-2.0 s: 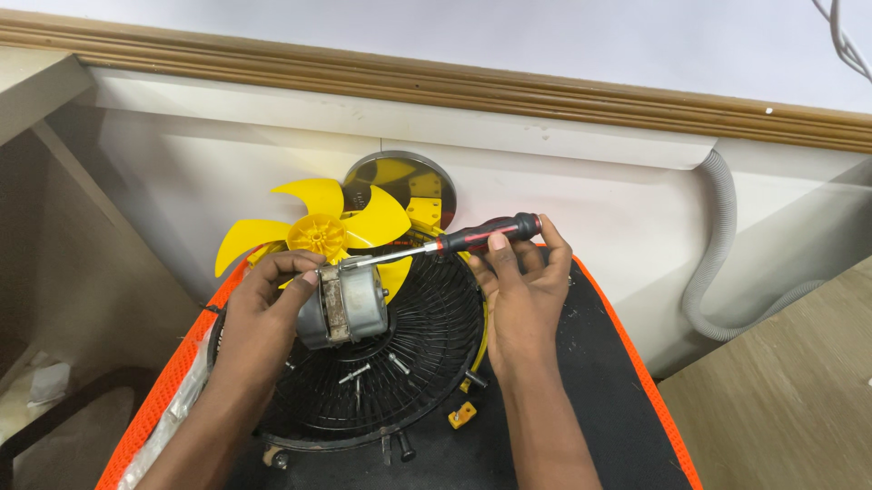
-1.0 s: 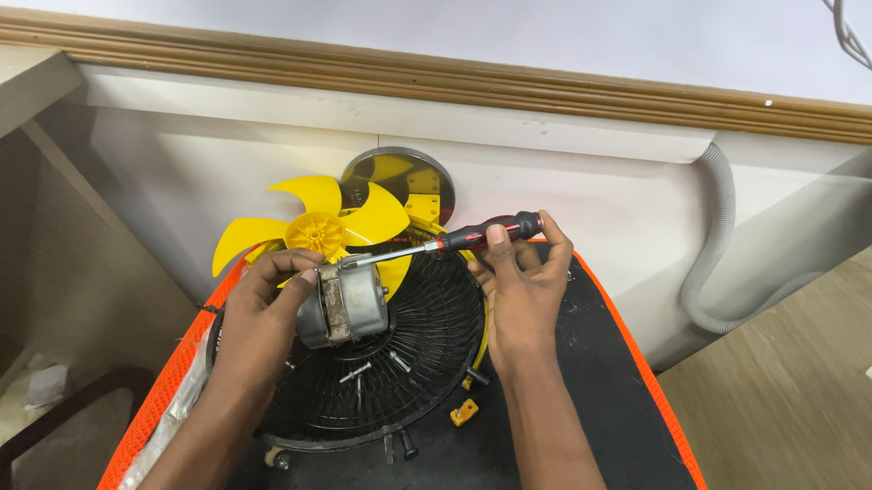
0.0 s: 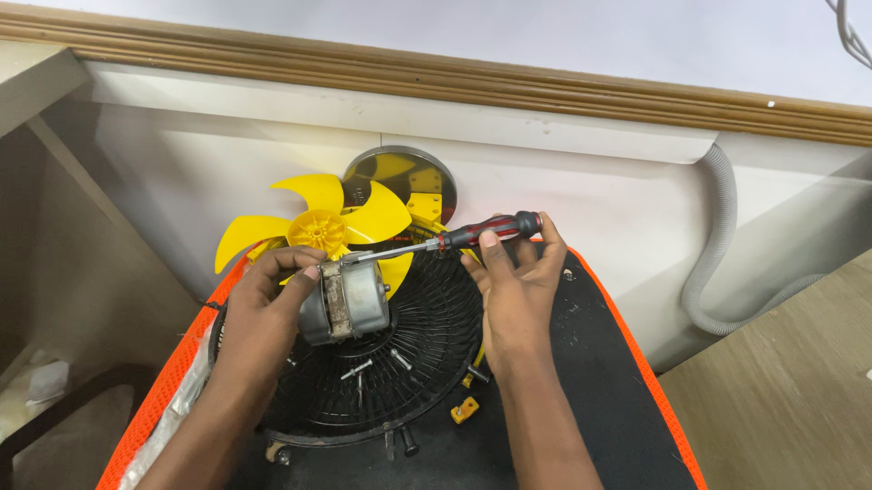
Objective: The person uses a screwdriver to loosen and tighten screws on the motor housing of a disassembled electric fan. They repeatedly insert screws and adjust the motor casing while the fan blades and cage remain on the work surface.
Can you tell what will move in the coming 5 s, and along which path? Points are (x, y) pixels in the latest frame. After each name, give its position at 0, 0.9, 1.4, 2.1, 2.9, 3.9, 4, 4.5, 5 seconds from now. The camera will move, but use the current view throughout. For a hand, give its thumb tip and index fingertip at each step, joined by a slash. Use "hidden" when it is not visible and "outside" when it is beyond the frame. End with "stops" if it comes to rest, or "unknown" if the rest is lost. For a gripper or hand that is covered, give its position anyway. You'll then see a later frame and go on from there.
right hand: (486, 237)/(537, 212) (489, 237)/(541, 215) (489, 232)/(539, 221) (486, 233)/(540, 216) (482, 233)/(546, 209) (481, 229)/(546, 212) (485, 231)/(545, 205) (481, 231)/(542, 210) (482, 227)/(548, 191)

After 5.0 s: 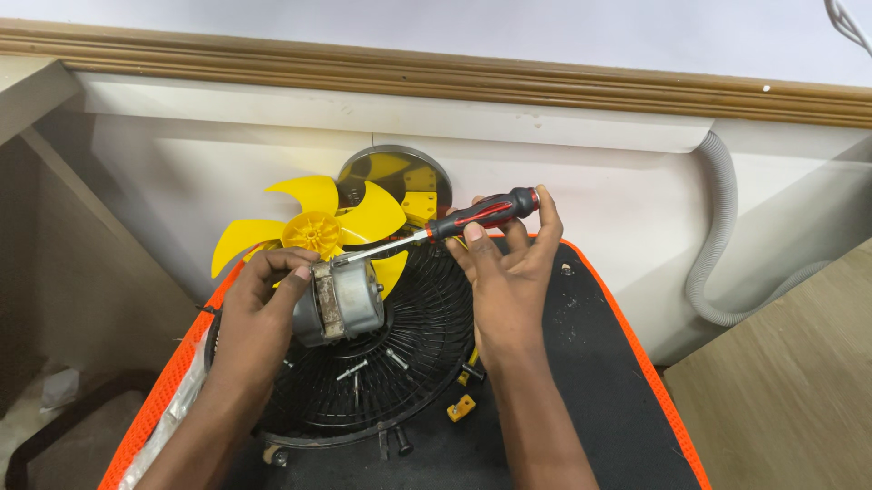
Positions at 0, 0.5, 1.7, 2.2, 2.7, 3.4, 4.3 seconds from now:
red and black screwdriver: (441, 229) (443, 237) (442, 238) (447, 239) (447, 238) (447, 244) (385, 354)
right hand: (472, 226)/(539, 188) (475, 230)/(539, 201) (470, 227)/(539, 204) (474, 226)/(544, 195) (473, 226)/(536, 189) (473, 220)/(544, 199) (396, 303)/(425, 271)

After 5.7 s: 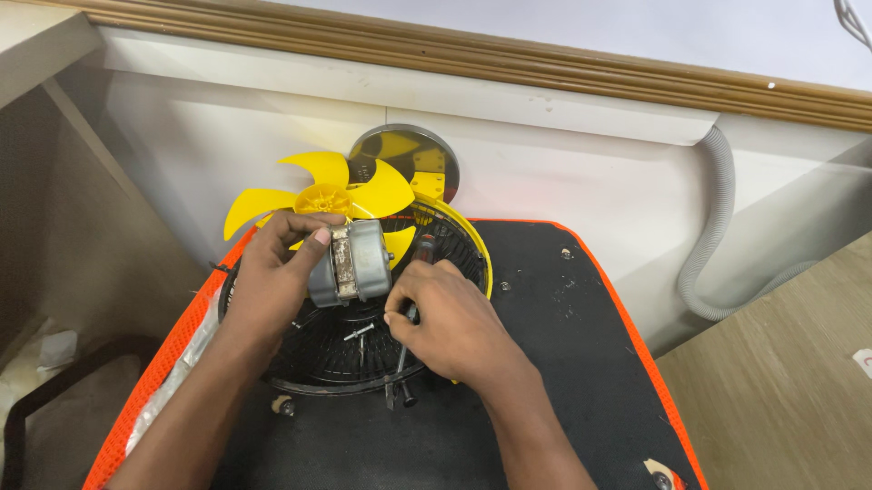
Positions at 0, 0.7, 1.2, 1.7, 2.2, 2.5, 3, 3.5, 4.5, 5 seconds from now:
silver fan motor: (347, 263) (348, 262) (346, 265) (344, 267) (340, 265) (357, 261) (360, 264) (351, 277) (347, 290) (345, 285)
silver bolt: hidden hidden (408, 261) (398, 251) (385, 281) (398, 274) (399, 270) (389, 244) (357, 247) (348, 244)
left hand: (325, 233)/(329, 230) (328, 232)/(330, 230) (326, 234)/(328, 233) (295, 229)/(304, 219) (330, 321)/(313, 225) (349, 290)/(314, 219) (337, 240)/(313, 260) (316, 234)/(315, 218) (345, 249)/(350, 238) (332, 239)/(337, 240)
right hand: (389, 322)/(398, 318) (405, 306)/(399, 303) (419, 251)/(417, 245) (410, 233)/(396, 231) (393, 258)/(384, 241) (410, 254)/(385, 261) (412, 251)/(407, 273) (392, 232)/(408, 216) (366, 249)/(360, 248) (358, 239)/(361, 252)

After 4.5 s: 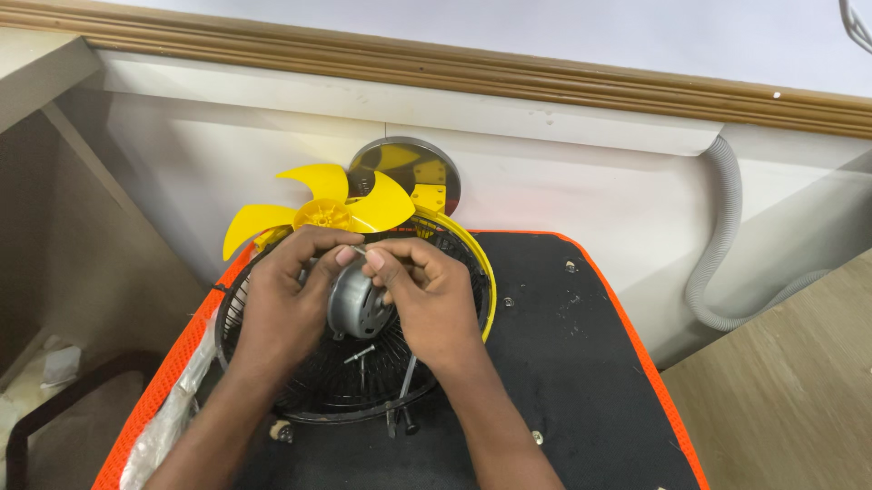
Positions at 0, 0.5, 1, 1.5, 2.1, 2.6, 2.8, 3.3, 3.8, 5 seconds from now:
silver fan motor: (352, 295) (350, 291) (350, 288) (351, 289) (353, 288) (353, 289) (351, 288) (345, 278) (345, 279) (359, 268)
left hand: (349, 255)/(354, 244) (336, 245)/(341, 246) (339, 245)/(342, 245) (342, 245)/(343, 249) (344, 245)/(345, 250) (347, 248)/(345, 250) (347, 248)/(345, 249) (290, 225)/(298, 227) (305, 232)/(310, 243) (299, 195)/(324, 211)
right hand: (370, 255)/(364, 254) (362, 246)/(365, 258) (350, 257)/(356, 262) (351, 272)/(358, 256) (353, 271)/(358, 257) (353, 261)/(359, 252) (351, 271)/(355, 251) (351, 272)/(354, 263) (364, 275)/(358, 250) (382, 230)/(386, 198)

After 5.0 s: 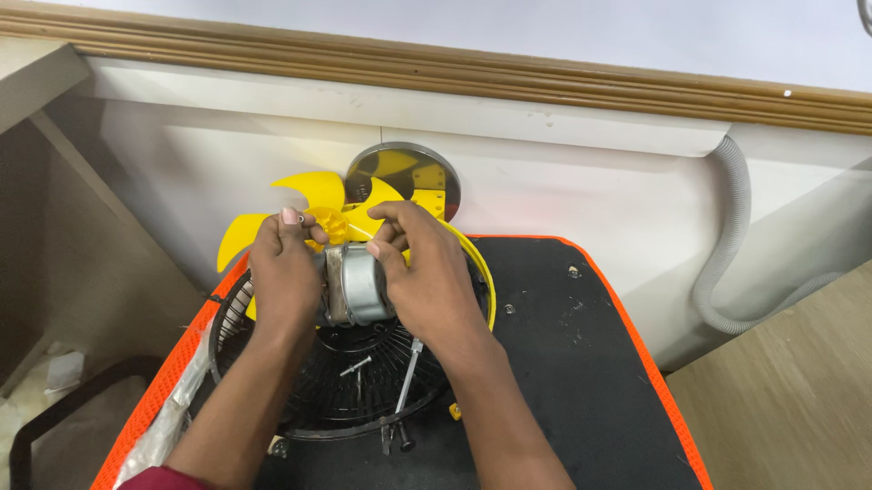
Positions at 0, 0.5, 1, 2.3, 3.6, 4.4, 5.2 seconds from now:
small metal nut: (300, 218) (302, 218) (299, 219) hidden (308, 256) (322, 253) hidden
left hand: (287, 211)/(314, 226) (289, 212)/(316, 226) (287, 213)/(313, 228) (298, 220)/(308, 229) (300, 261)/(302, 247) (318, 256)/(314, 243) (324, 260)/(326, 247)
right hand: (371, 247)/(375, 214) (360, 241)/(354, 205) (351, 244)/(359, 212) (360, 245)/(376, 220) (340, 259)/(366, 252) (343, 257)/(366, 250) (415, 302)/(434, 275)

